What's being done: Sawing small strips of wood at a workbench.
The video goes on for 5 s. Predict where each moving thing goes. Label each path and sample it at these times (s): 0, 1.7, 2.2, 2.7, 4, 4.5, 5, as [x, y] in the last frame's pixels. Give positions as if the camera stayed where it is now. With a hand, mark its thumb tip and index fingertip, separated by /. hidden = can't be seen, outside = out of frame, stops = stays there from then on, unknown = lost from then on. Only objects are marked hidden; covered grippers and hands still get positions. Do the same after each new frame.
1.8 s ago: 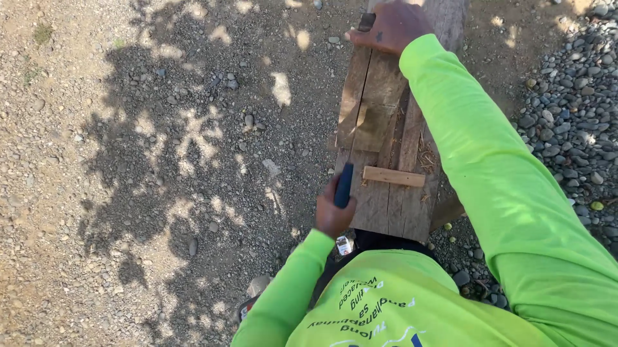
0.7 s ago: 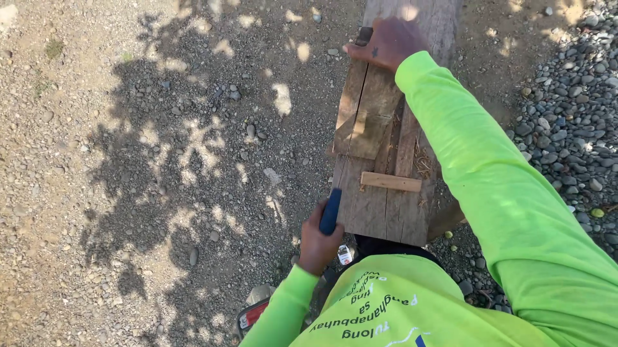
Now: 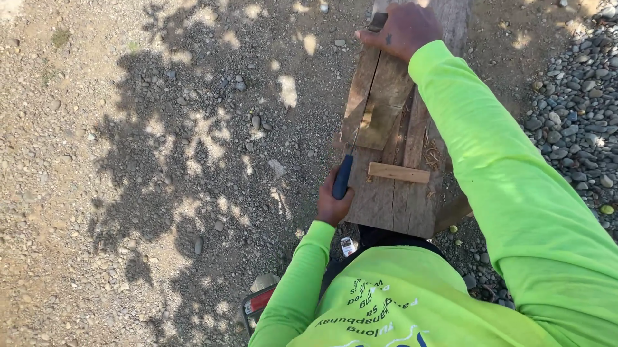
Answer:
hand saw with dark blue handle: [347, 162] [354, 137] [352, 146] [330, 240] [330, 204] [358, 126] [354, 137]
left hand: [350, 191]/[342, 168] [354, 175]/[346, 155] [359, 177]/[348, 154] [336, 268]/[327, 241] [335, 227]/[328, 204] [362, 151]/[355, 132] [358, 170]/[347, 147]
right hand: [359, 39]/[391, 25] [356, 48]/[392, 32] [353, 55]/[387, 39] [357, 49]/[383, 29] [358, 42]/[384, 12] [359, 49]/[391, 21] [354, 46]/[381, 13]

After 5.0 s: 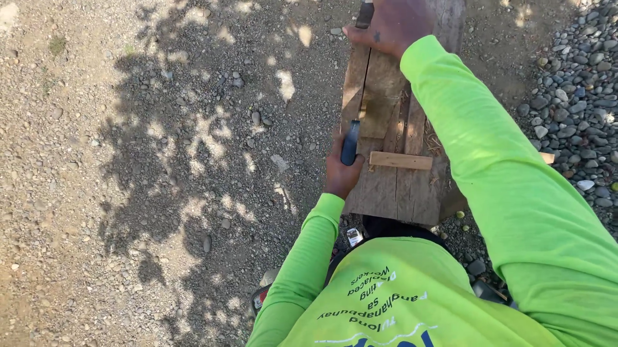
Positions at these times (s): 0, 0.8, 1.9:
hand saw with dark blue handle: [353, 127] [360, 95] [335, 164]
left hand: [359, 161]/[347, 138] [365, 121]/[358, 115] [342, 197]/[329, 180]
right hand: [348, 34]/outside [348, 39]/[387, 13] [347, 38]/[387, 15]

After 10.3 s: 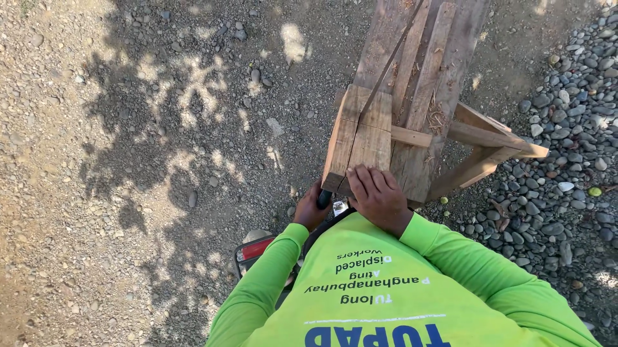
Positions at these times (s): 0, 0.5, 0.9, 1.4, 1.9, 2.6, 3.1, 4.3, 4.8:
hand saw with dark blue handle: [325, 196] [329, 188] [332, 179] [338, 155] [338, 153] [339, 147] [348, 127] [342, 41] [343, 45]
thick wooden block: [359, 140] [360, 136] [362, 133] [368, 110] [367, 102] [370, 79] [387, 44] [363, 53] [365, 49]
left hand: [332, 202]/[320, 178] [333, 200]/[324, 174] [334, 198]/[326, 169] [336, 181]/[329, 156] [336, 179]/[329, 153] [337, 176]/[331, 148] [347, 156]/[342, 125] [351, 55]/[346, 63] [354, 54]/[345, 56]
right hand: [351, 198]/[350, 169] [353, 190]/[354, 158] [357, 182]/[361, 144] [371, 134]/[384, 93] [374, 126]/[386, 88] [386, 106]/[396, 58] [393, 45]/outside [377, 47]/[384, 62] [369, 62]/[376, 65]

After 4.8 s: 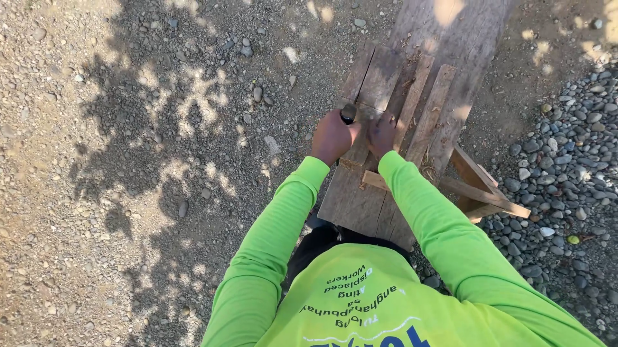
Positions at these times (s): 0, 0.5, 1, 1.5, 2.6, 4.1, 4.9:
hand saw with dark blue handle: [349, 112] [340, 144] [324, 189] [330, 171] [314, 223] [328, 197] [347, 130]
left hand: [358, 123]/[350, 121] [347, 164]/[335, 141] [325, 218]/[316, 194] [331, 196]/[323, 176] [316, 250]/[309, 225] [330, 223]/[323, 200] [352, 155]/[342, 141]
right hand: [372, 116]/[379, 116] [372, 129]/[382, 131] [374, 130]/[382, 133] [373, 128]/[379, 133] stops

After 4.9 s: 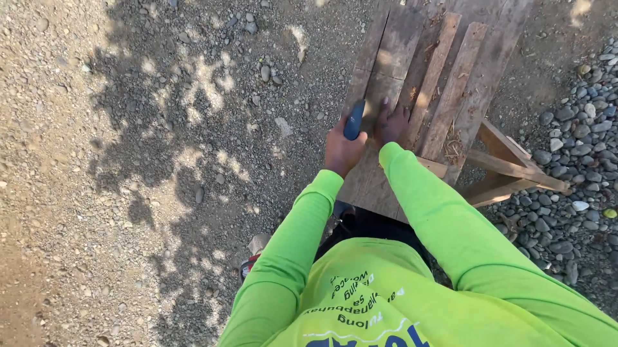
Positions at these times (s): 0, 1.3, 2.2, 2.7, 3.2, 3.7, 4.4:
hand saw with dark blue handle: [357, 109] [347, 144] [349, 143] [327, 184] [353, 124] [320, 222] [359, 107]
thick wooden block: [384, 69] [378, 76] [376, 85] [379, 79] [381, 79] [379, 82] [381, 73]
left hand: [363, 135]/[352, 121] [353, 171]/[341, 154] [355, 163]/[345, 147] [337, 211]/[322, 189] [359, 147]/[348, 130] [327, 255]/[314, 229] [373, 122]/[358, 113]

